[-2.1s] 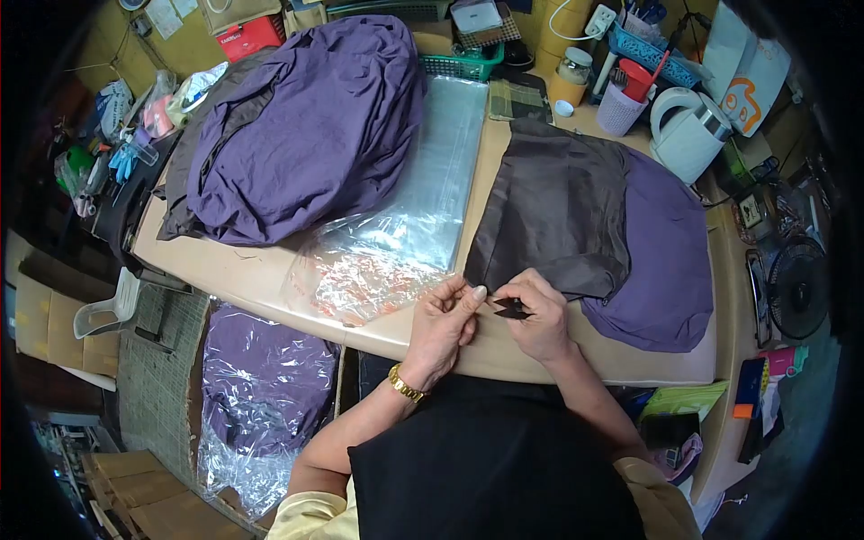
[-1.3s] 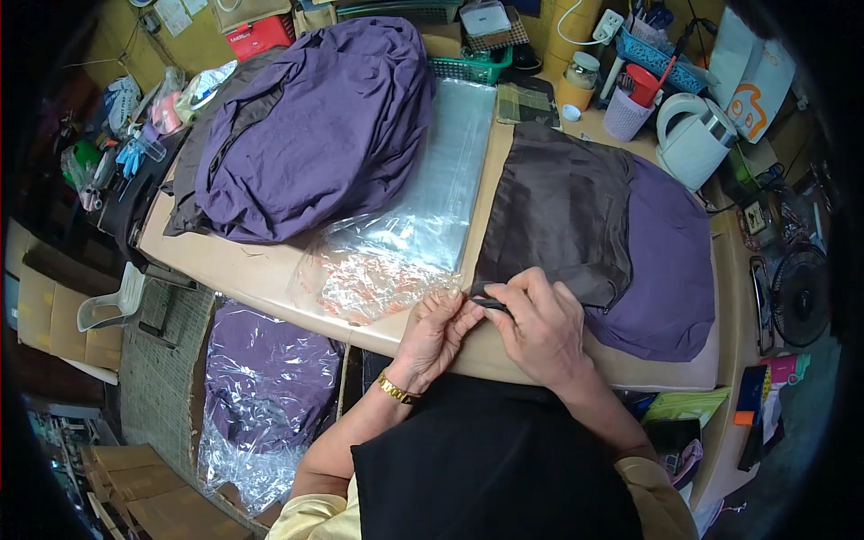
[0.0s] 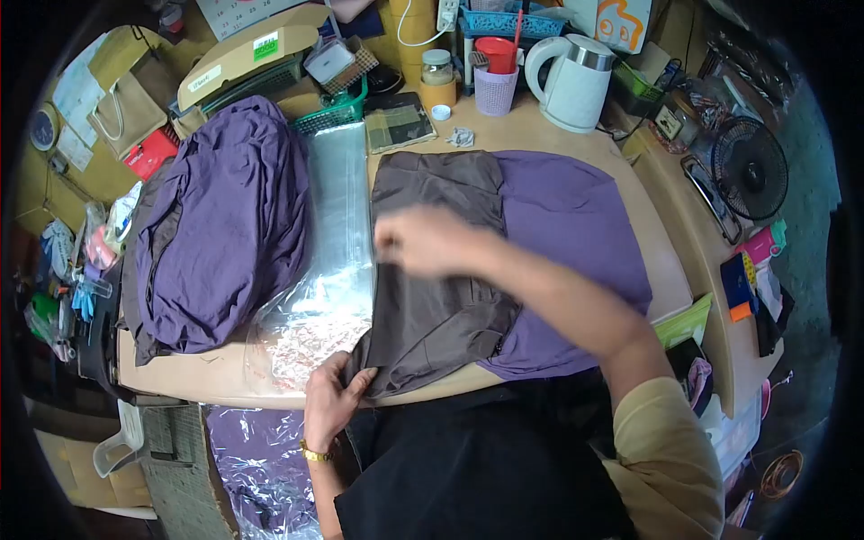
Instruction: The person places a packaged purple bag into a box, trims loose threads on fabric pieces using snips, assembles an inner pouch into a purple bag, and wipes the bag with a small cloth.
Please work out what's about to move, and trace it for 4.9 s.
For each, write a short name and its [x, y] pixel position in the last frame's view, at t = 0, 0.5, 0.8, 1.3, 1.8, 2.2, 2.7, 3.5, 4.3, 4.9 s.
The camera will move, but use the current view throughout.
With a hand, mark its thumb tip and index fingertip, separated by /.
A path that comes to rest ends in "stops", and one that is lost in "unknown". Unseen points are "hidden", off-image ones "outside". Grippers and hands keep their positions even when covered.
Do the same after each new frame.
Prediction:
purple zippered shoulder bag with dark lining: [520, 263] [503, 265] [364, 243] [367, 270] [372, 272] [379, 270] [383, 283] [402, 288] [427, 273] [396, 297]
left hand: [373, 369]/[355, 373] [302, 376]/[290, 358] [444, 400]/[431, 389] [453, 388]/[438, 384] [287, 335]/[298, 322] [288, 306]/[272, 296] [329, 291]/[330, 268] [432, 178]/[444, 111] [440, 250]/[427, 229] [384, 298]/[397, 264]
right hand: [387, 253]/[387, 242] [362, 174]/[368, 175] [406, 121]/[406, 121] [438, 154]/[439, 144] [425, 176]/[421, 165] [380, 281]/[382, 266] [328, 283]/[312, 280] [514, 204]/[511, 168] [541, 236]/[525, 213] [461, 216]/[435, 213]

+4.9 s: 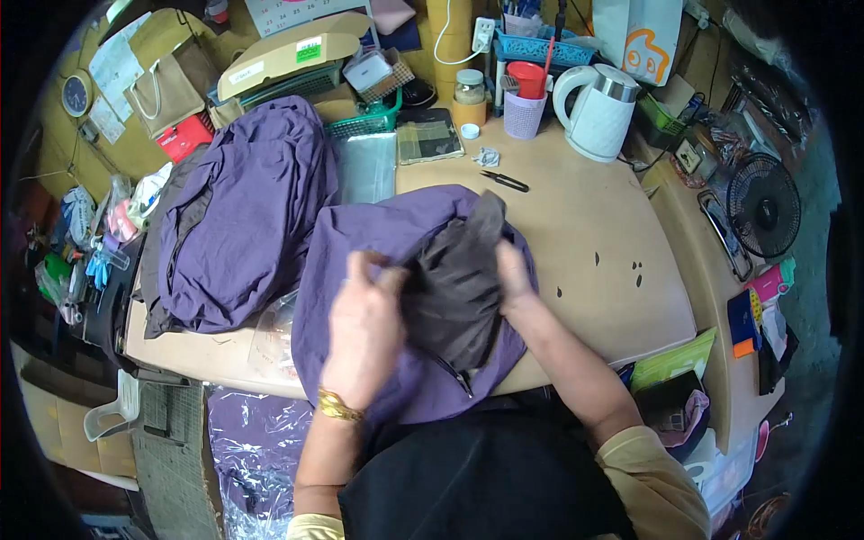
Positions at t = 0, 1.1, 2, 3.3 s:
purple zippered shoulder bag with dark lining: [412, 300] [361, 298] [435, 296] [390, 263]
left hand: [401, 299]/[416, 268] [361, 321]/[374, 252] [362, 303]/[388, 231] [429, 324]/[456, 272]
right hand: [479, 231]/[455, 226] [408, 264]/[406, 257] [453, 300]/[446, 256] [387, 233]/[382, 212]

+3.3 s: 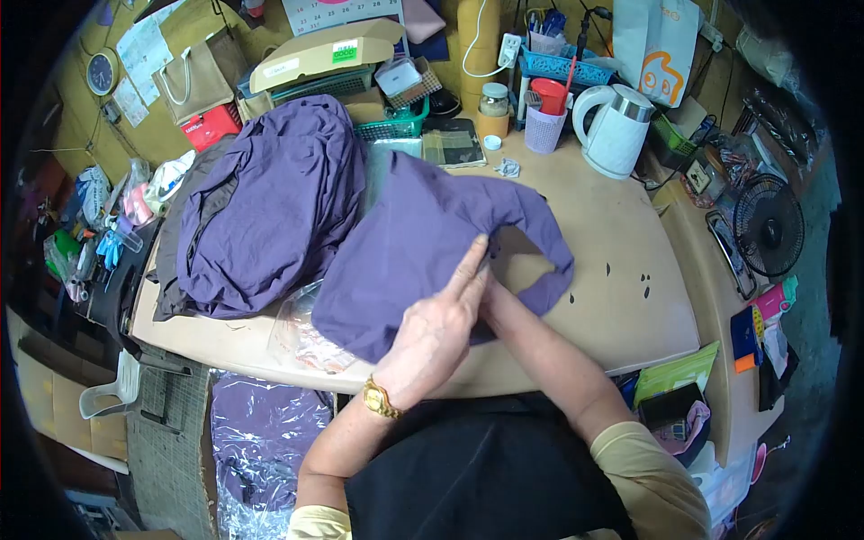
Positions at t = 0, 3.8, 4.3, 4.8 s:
purple zippered shoulder bag with dark lining: [419, 256] [521, 298] [497, 262] [510, 277]
left hand: [455, 314]/[483, 267] [417, 289]/[420, 287] [392, 308]/[398, 282] [458, 317]/[443, 281]

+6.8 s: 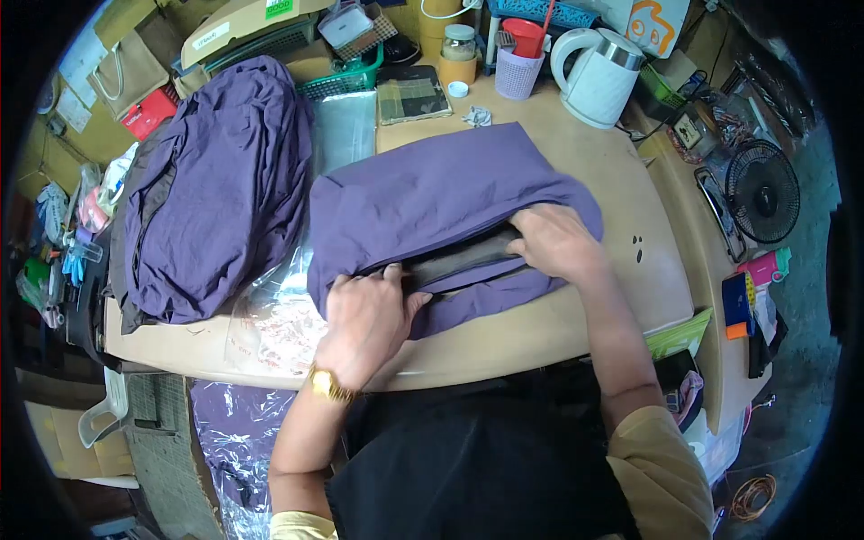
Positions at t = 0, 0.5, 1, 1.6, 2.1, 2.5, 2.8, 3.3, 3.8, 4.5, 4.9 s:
purple zippered shoulder bag with dark lining: [443, 209] [440, 212] [445, 210] [433, 218] [434, 216] [414, 199] [420, 202] [432, 200] [441, 204] [425, 199] [442, 192]
left hand: [410, 309]/[388, 284] [419, 328]/[398, 305] [406, 321]/[392, 319] [384, 339]/[369, 327] [315, 203]/[307, 199] [304, 212]/[301, 212] [398, 345]/[390, 327] [379, 321]/[366, 316] [386, 322]/[375, 322] [538, 280]/[522, 263] [527, 243]/[510, 240]
right hand: [517, 246]/[523, 230] [528, 269]/[530, 254] [430, 326]/[442, 309] [430, 323]/[430, 323] [496, 108]/[496, 99] [496, 103]/[506, 105] [493, 314]/[501, 297] [398, 328]/[407, 310] [413, 307]/[407, 303] [546, 237]/[553, 244] [553, 238]/[537, 239]

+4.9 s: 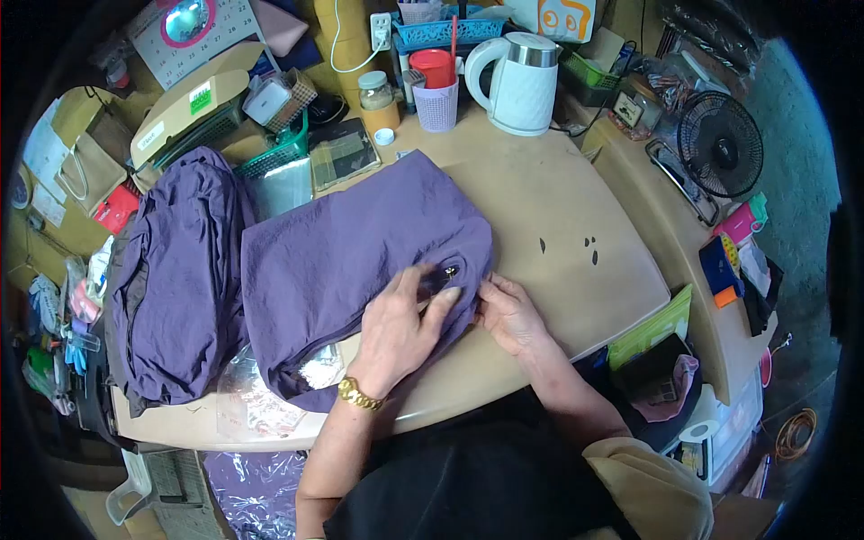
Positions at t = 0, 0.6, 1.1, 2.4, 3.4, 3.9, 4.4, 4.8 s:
left hand: [447, 288]/[433, 287] [464, 287]/[449, 281] [398, 247]/[391, 255] [466, 289]/[433, 277] [434, 334]/[414, 327] [399, 346]/[391, 342] [397, 321]/[388, 327] [400, 328]/[388, 336]
right hand: [484, 272]/[470, 275] [469, 287]/[473, 288] [487, 275]/[486, 282] [478, 270]/[467, 277] [489, 260]/[467, 256] [475, 275]/[461, 266] [417, 338]/[412, 325] [424, 334]/[426, 348]

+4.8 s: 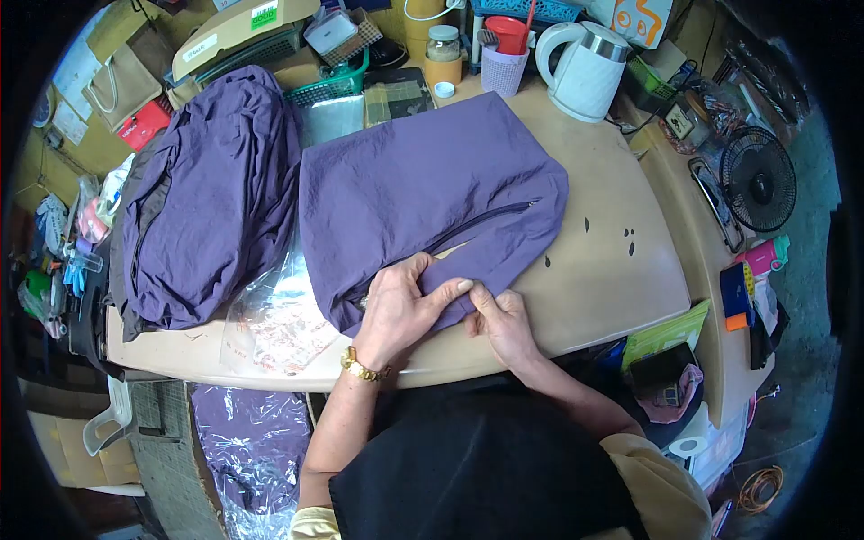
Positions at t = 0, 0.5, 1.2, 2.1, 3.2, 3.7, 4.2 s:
purple zippered shoulder bag with dark lining: [425, 196] [428, 198] [406, 193] [404, 197] [401, 199] [404, 202] [394, 205]
left hand: [452, 272]/[436, 279] [445, 254]/[422, 280] [447, 302]/[422, 277] [353, 299]/[366, 296] [358, 300]/[375, 291] [337, 302]/[351, 290] [308, 295]/[322, 272]
right hand: [469, 284]/[467, 299] [451, 302]/[461, 315] [448, 269]/[450, 249] [369, 289]/[378, 285] [369, 271]/[398, 276] [447, 267]/[459, 266] [459, 294]/[453, 272]

